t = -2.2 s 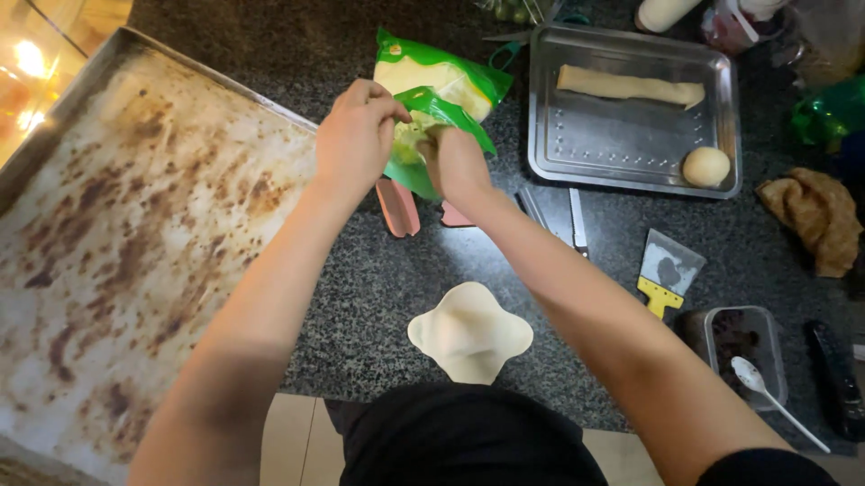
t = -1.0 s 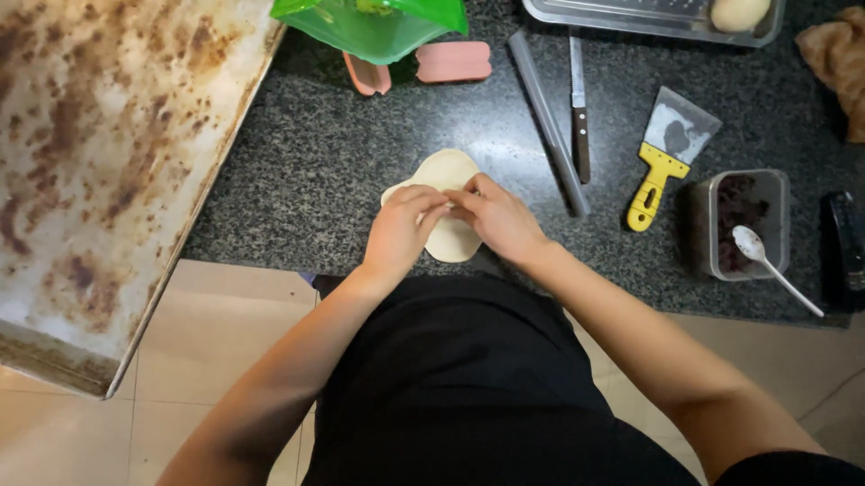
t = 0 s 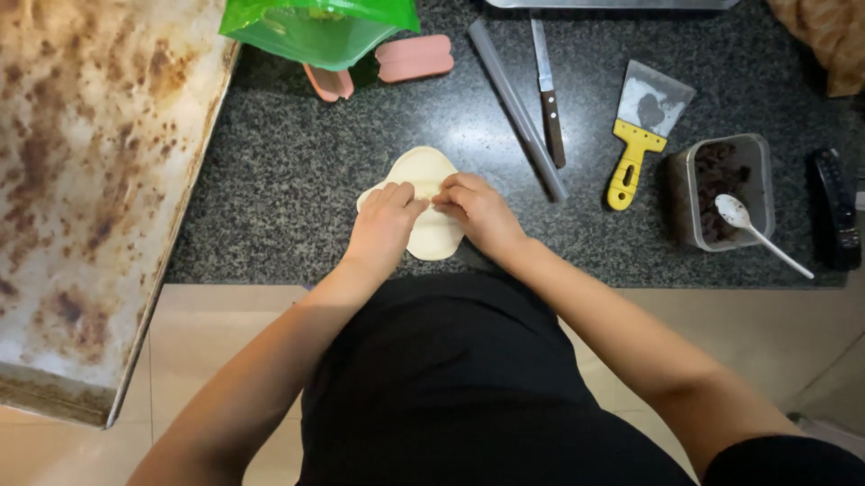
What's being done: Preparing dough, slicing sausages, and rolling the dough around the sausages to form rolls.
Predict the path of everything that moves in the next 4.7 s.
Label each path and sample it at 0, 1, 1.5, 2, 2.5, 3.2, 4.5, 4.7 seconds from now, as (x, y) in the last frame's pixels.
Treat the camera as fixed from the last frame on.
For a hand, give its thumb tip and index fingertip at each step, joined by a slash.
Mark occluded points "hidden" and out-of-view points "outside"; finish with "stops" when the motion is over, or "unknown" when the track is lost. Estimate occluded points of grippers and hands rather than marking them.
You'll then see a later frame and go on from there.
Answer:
pinch of shredded cheese: (428, 198) (453, 198) (445, 197) (438, 196) (430, 196) (442, 198) (423, 198) (422, 196)
left hand: (413, 216)/(425, 201) (435, 225)/(446, 184) (435, 230)/(446, 192) (422, 217)/(432, 166) (410, 207)/(412, 180) (419, 230)/(436, 196) (425, 167)/(421, 170) (425, 165)/(421, 167)
right hand: (439, 207)/(439, 201) (451, 208)/(454, 184) (479, 187)/(482, 182) (348, 27)/(337, 20) (447, 132)/(448, 137) (473, 197)/(470, 187) (441, 201)/(448, 194) (443, 199)/(449, 194)

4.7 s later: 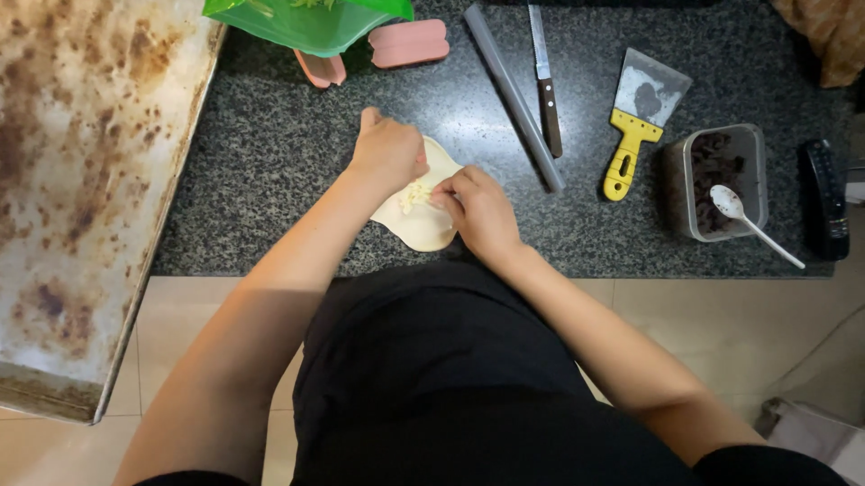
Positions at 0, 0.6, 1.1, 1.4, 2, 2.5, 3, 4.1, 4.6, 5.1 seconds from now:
split pink sausage: (408, 43) (408, 43) (408, 43) (403, 51) (419, 146) (429, 205) (428, 196) stops
left hand: (417, 162)/(413, 164) (414, 191)/(407, 189) (407, 208)/(417, 195) (386, 226)/(392, 215) (384, 199)/(363, 150) (407, 215)/(397, 194) (405, 196)/(390, 176) (409, 215)/(426, 189) (410, 153)/(404, 139) (391, 113)/(383, 113)
right hand: (436, 199)/(442, 194) (457, 187)/(457, 182) (448, 128)/(446, 110) (423, 79)/(414, 39) (447, 161)/(446, 146) (447, 206)/(453, 190) (443, 190)/(449, 180) (437, 210)/(437, 195) (434, 154)/(435, 138) (437, 103)/(445, 104)

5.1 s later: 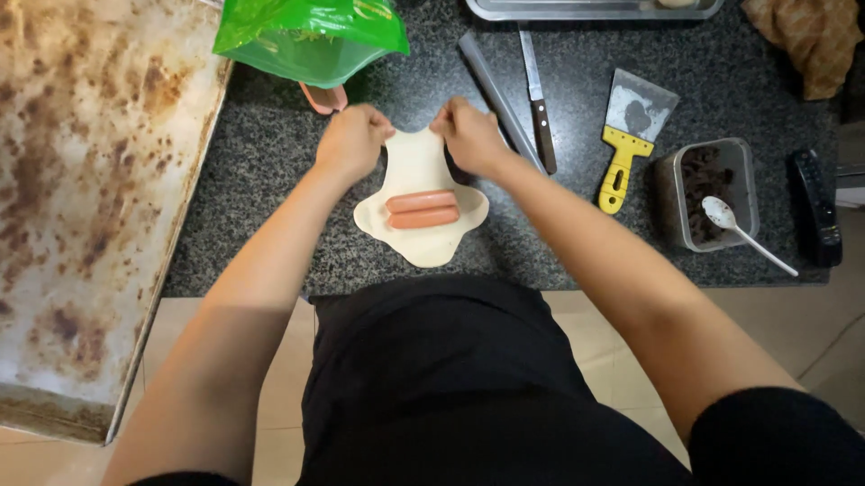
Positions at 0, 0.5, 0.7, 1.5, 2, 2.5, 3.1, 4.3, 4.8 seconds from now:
flattened four-lobed dough: (420, 205) (422, 206) (428, 213) (429, 217) (429, 218) (429, 217) (430, 226) stops
left hand: (391, 132)/(384, 132) (396, 150)/(389, 147) (401, 182)/(396, 177) (408, 249)/(408, 239) (401, 247)/(410, 236) (411, 237)/(398, 229) (406, 238)/(424, 202) (415, 243)/(415, 212) (417, 244)/(421, 190)
right hand: (435, 123)/(443, 124) (450, 148)/(461, 147) (461, 180)/(466, 180) (451, 251)/(453, 240) (453, 240)/(453, 232) (453, 234)/(469, 229) (458, 229)/(430, 199) (445, 235)/(448, 195) (449, 242)/(429, 190)

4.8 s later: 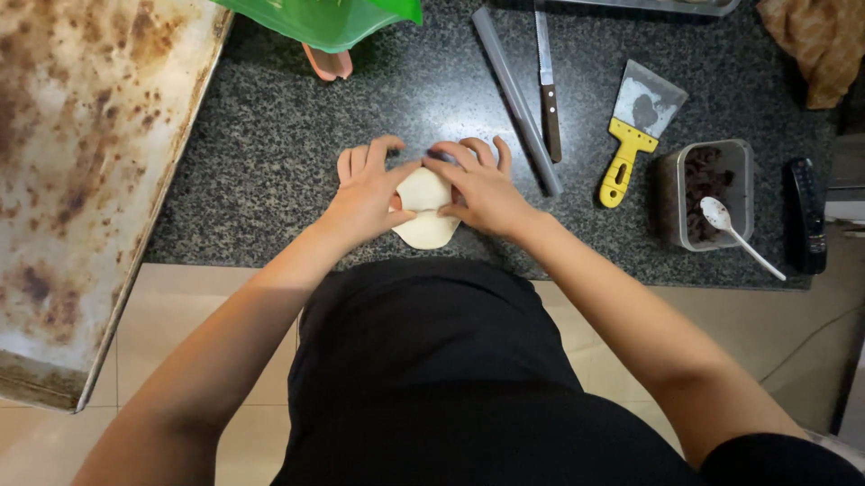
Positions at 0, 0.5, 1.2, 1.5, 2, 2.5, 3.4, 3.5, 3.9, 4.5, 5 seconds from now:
left hand: (411, 218)/(419, 162) (411, 221)/(414, 167) (416, 217)/(386, 148) (419, 224)/(382, 145) (421, 219)/(382, 149) (400, 218)/(380, 166) (409, 217)/(382, 167) (409, 216)/(381, 168) (403, 210)/(384, 173) (395, 208)/(367, 164) (392, 213)/(369, 169)
right hand: (443, 219)/(427, 163) (442, 218)/(431, 165) (433, 215)/(472, 145) (431, 227)/(478, 143) (424, 217)/(479, 145) (444, 217)/(479, 153) (437, 214)/(465, 163) (438, 211)/(466, 164) (443, 205)/(462, 166) (446, 207)/(464, 162) (446, 209)/(473, 160)

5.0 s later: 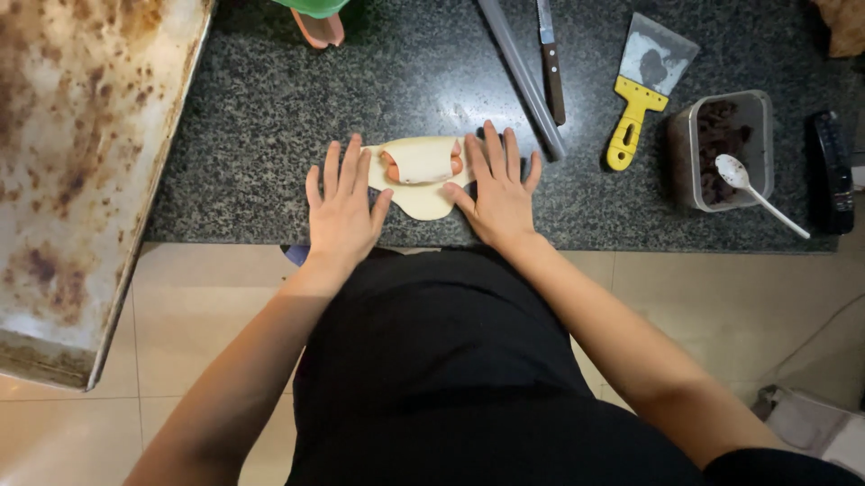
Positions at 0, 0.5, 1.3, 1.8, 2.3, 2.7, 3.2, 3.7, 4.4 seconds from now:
flattened four-lobed dough: (420, 166) (415, 165) (416, 166) (416, 166) (416, 165) (414, 150) (412, 157) stops
left hand: (390, 192)/(364, 147) (392, 192)/(371, 146) (391, 199)/(369, 154) (406, 221)/(412, 208) (387, 210)/(393, 205) (388, 127)/(383, 122) (444, 189)/(434, 131) (424, 193)/(421, 113) (411, 169)/(395, 107)
right hand: (445, 187)/(472, 135) (434, 188)/(456, 134) (436, 196)/(463, 143) (443, 215)/(441, 209) (458, 211)/(456, 205) (439, 123)/(443, 119) (451, 122)/(454, 109) (429, 196)/(435, 112) (415, 179)/(418, 134)

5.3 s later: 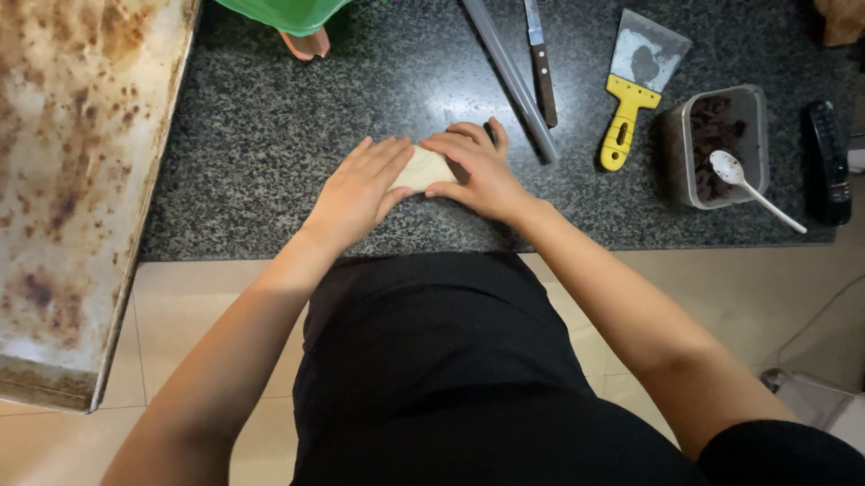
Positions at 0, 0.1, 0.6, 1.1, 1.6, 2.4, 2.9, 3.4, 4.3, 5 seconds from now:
left hand: (411, 193)/(411, 147) (411, 194)/(411, 146) (417, 204)/(410, 155) (417, 197)/(417, 147) (459, 193)/(452, 143) (448, 164)/(453, 125) (435, 140)/(470, 107) (455, 132)/(480, 100) (448, 150)/(475, 136) (470, 136)/(467, 126)
right hand: (427, 198)/(426, 144) (425, 204)/(427, 136) (425, 196)/(425, 154) (487, 178)/(494, 161) (470, 187)/(486, 183) (464, 182)/(491, 175) (468, 174)/(496, 175) (467, 166)/(492, 170) (452, 173)/(489, 164) (472, 166)/(478, 176)

